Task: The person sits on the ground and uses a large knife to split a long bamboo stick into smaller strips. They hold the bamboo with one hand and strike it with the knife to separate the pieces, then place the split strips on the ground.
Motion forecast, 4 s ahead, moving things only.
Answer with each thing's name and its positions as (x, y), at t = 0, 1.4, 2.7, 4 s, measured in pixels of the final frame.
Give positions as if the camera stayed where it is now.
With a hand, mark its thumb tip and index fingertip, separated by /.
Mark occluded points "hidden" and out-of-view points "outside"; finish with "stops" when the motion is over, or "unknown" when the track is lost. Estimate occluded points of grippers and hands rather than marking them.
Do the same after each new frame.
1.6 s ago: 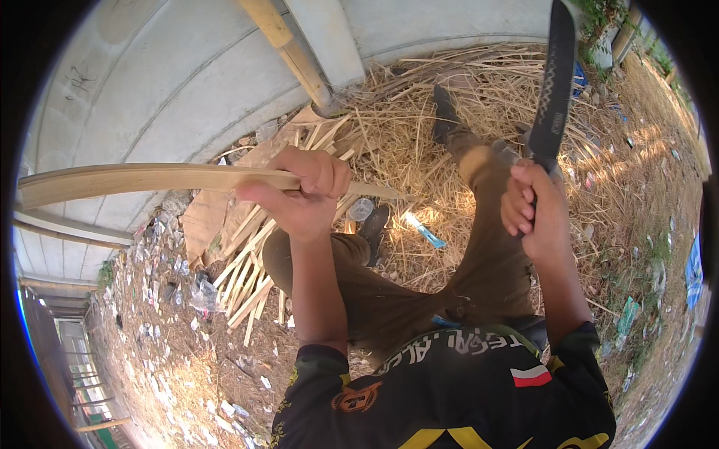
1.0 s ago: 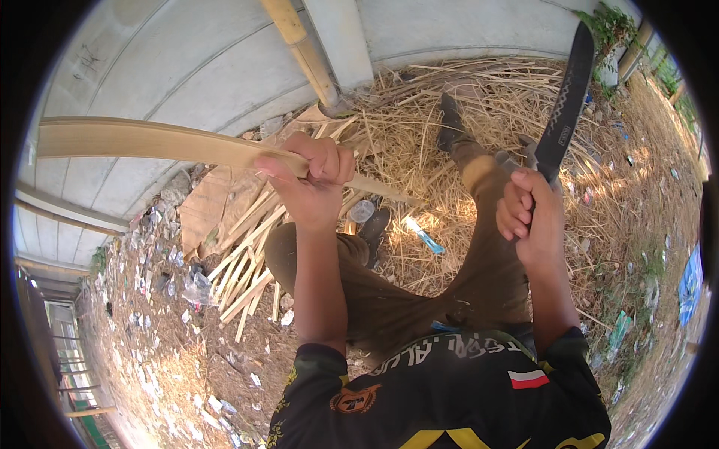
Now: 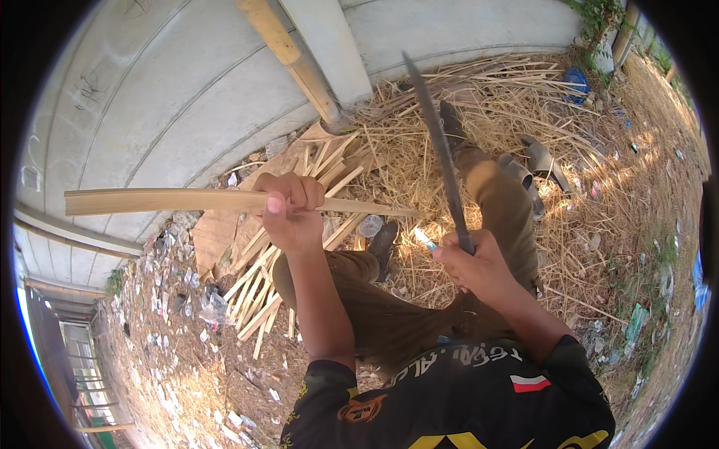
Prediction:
long flat bamboo strip: (245, 201) (255, 192) (246, 168) (252, 187)
large black knife: (446, 168) (500, 128) (513, 205) (419, 194)
left hand: (275, 198)/(278, 206) (292, 157)/(297, 196) (302, 142)/(304, 184) (318, 157)/(314, 197)
right hand: (440, 250)/(459, 266) (479, 197)/(473, 221) (454, 230)/(460, 246) (431, 238)/(443, 252)

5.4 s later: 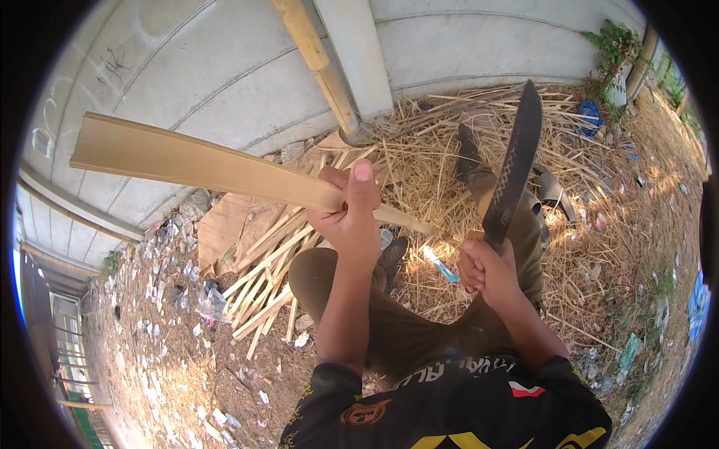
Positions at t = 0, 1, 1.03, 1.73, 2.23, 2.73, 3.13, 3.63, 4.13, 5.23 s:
long flat bamboo strip: (286, 186) (302, 181) (303, 181) (292, 181) (295, 169) (278, 178) (271, 177) (276, 177) (278, 172) (282, 171)
large black knife: (510, 189) (437, 244) (438, 241) (440, 240) (445, 263) (464, 236) (431, 235) (432, 248) (466, 206) (436, 257)
left hand: (358, 162)/(347, 202) (385, 181)/(368, 205) (388, 179)/(370, 204) (370, 172)/(350, 200) (332, 152)/(324, 184) (302, 147)/(301, 187) (302, 148)/(297, 186) (316, 144)/(304, 183) (313, 143)/(304, 182) (310, 147)/(302, 180)
right hand: (468, 242)/(484, 264) (431, 278)/(446, 280) (434, 276)/(450, 279) (432, 265)/(448, 268) (443, 271)/(447, 275) (432, 236)/(437, 249) (431, 249)/(438, 257) (434, 265)/(439, 273) (437, 230)/(439, 240) (433, 265)/(436, 271)

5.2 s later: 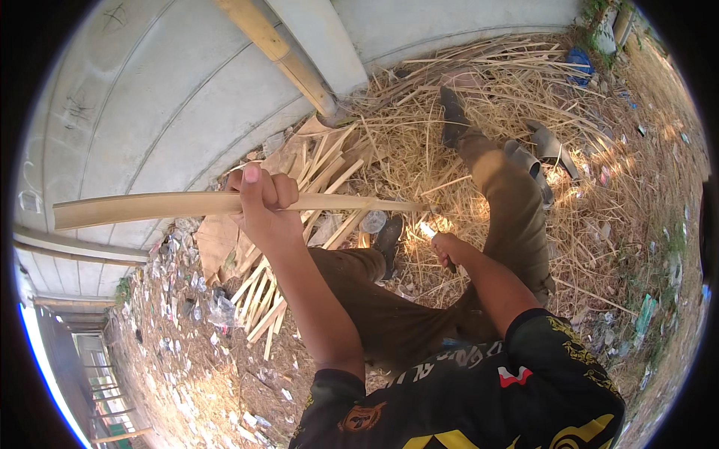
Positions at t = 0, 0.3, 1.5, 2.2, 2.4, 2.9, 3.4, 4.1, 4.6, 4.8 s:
long flat bamboo strip: (227, 202) (272, 215) (223, 325) (260, 315) (226, 278) (234, 277) (229, 224) (244, 251) (264, 225) (238, 213)
large black knife: (433, 235) (415, 217) (441, 187) (462, 238) (461, 244) (439, 243) (401, 223) (415, 226) (415, 228) (444, 173)
left hand: (249, 169)/(252, 204) (212, 192)/(226, 217) unknown
right hand: (431, 243)/(435, 249) (423, 237)/(429, 247) (434, 231)/(446, 240) (449, 235)/(453, 248) (438, 258)/(440, 269) (427, 250)/(432, 265) (402, 254)/(420, 261) (415, 256)/(430, 262) (418, 248)/(433, 254) (442, 210)/(459, 220)

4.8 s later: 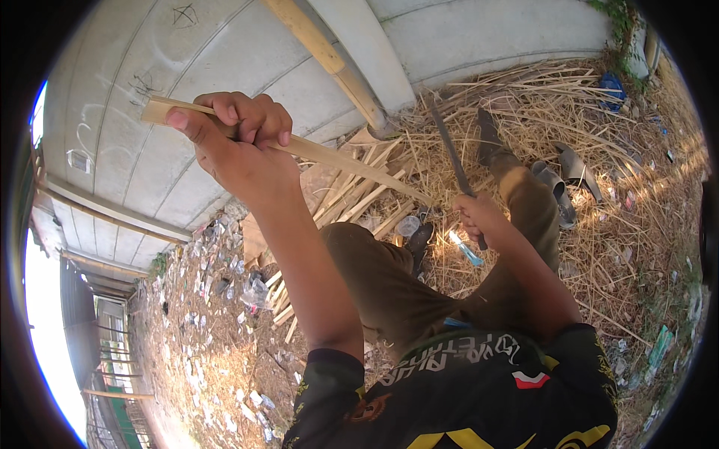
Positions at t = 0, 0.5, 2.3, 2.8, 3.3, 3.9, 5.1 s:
long flat bamboo strip: (303, 148) (312, 150) (296, 186) (317, 173) (325, 157) (318, 154) (342, 136)
large black knife: (460, 174) (435, 201) (445, 164) (425, 222) (429, 231) (438, 188) (419, 204)
left hand: (160, 128)/(229, 123) (165, 127)/(239, 118) (163, 201)/(216, 190) (163, 171)/(221, 163) (174, 143)/(239, 145) (173, 140)/(239, 142) (193, 104)/(254, 115)
right hand: (456, 206)/(470, 214) (436, 232)/(449, 232) (447, 205)/(459, 210) (428, 255)/(442, 254) (423, 254)/(433, 255) (451, 211)/(448, 216) (420, 231)/(424, 242)

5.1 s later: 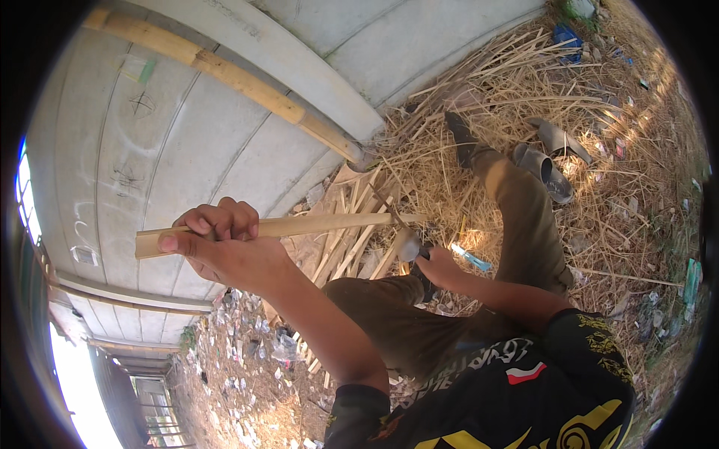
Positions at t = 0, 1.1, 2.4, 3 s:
long flat bamboo strip: (286, 226) (315, 249) (321, 251) (320, 256)
large black knife: (409, 233) (391, 239) (423, 246) (434, 246)
left hand: (153, 246)/(207, 230) (164, 292)/(188, 285) (168, 302)/(188, 300) (172, 315)/(196, 317)
right hand: (417, 259)/(424, 268) (404, 262)/(412, 266) (422, 261)/(432, 264) (431, 254)/(440, 262)

